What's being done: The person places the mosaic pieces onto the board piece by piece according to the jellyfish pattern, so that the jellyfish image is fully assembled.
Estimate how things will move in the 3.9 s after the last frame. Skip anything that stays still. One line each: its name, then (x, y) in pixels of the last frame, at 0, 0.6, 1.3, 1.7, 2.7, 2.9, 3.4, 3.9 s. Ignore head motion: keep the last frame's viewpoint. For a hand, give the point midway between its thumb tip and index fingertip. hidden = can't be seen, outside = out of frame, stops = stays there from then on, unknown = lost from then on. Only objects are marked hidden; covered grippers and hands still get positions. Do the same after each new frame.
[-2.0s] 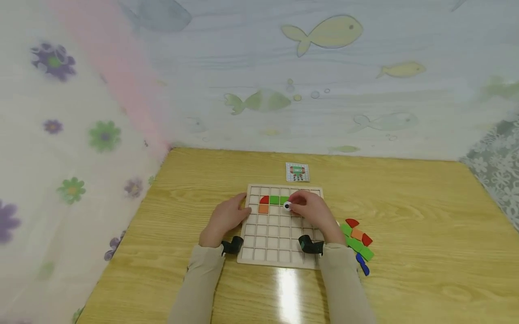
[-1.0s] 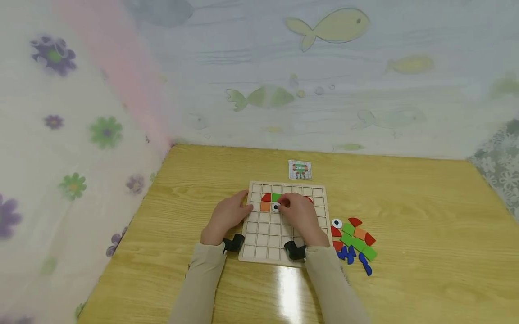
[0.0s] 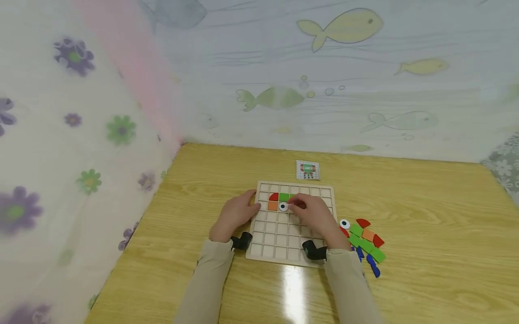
white round eye piece: (345, 223) (345, 223) (345, 223) (345, 224) (310, 212) (307, 209) stops
right hand: (286, 206) (326, 211) (341, 221) (340, 222) (310, 207) (305, 206) stops

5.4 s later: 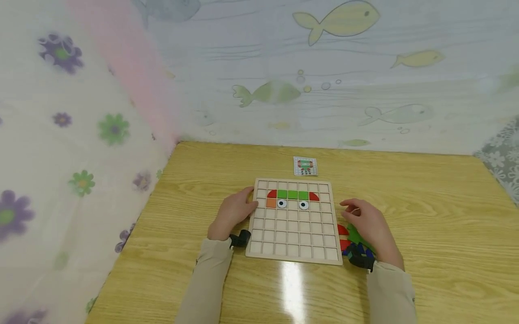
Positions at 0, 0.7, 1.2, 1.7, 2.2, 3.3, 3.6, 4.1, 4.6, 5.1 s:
orange square piece: hidden (366, 225) (367, 222) (369, 220) (367, 218) (327, 203) (319, 203) (314, 205) stops
right hand: (339, 208) (358, 221) (363, 220) (364, 220) (363, 214) (324, 200) (318, 200) (314, 203) (324, 198) (342, 198)

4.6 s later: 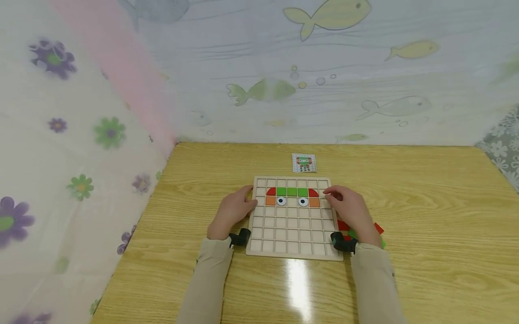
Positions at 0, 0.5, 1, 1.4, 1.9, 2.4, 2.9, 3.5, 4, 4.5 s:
red quarter-circle piece: (356, 212) (355, 211) (354, 211) (355, 211) (354, 210) (327, 200) (285, 206) (269, 209) stops
right hand: (323, 195) (341, 195) (350, 204) (351, 208) (350, 209) (326, 199) (284, 206) (266, 213) (266, 209) (284, 206)

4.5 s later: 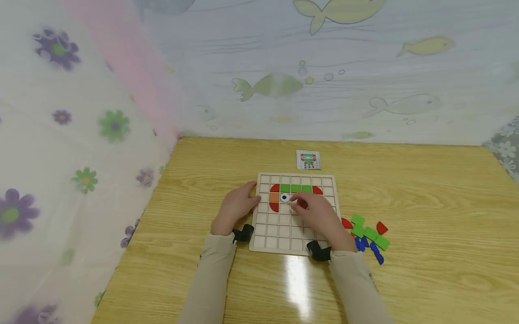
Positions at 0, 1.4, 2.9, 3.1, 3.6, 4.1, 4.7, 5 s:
green square piece: (358, 221) (358, 219) (313, 208) (302, 209) (286, 207) stops
right hand: (289, 203) (352, 216) (311, 205) (300, 206) (285, 205) (284, 206) (301, 206) (320, 210)

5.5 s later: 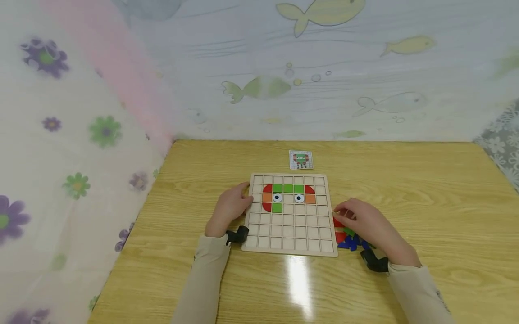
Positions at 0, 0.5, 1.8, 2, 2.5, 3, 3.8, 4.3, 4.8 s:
green square piece: (349, 231) (349, 231) (349, 224) (349, 224) (352, 219) (318, 212) (290, 206) stops
right hand: (332, 217) (337, 220) (345, 226) (345, 224) (347, 221) (315, 211) (288, 203) (287, 206) (288, 208)

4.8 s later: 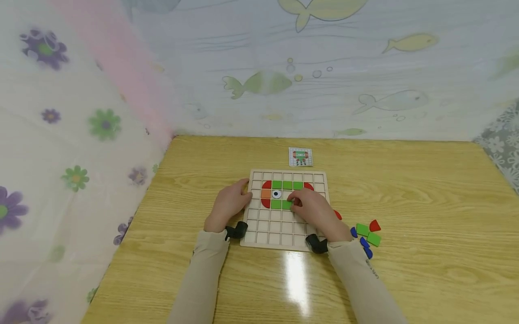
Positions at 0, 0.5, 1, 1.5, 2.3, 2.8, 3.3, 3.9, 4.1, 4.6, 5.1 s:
green square piece: (362, 229) (362, 229) (362, 228) (362, 228) (357, 226) (349, 216) (322, 208) (300, 205) stops
right hand: (287, 205) (304, 205) (331, 210) (354, 225) (353, 226) (345, 214) (318, 205) (298, 202) (297, 202) (301, 203) (326, 206)

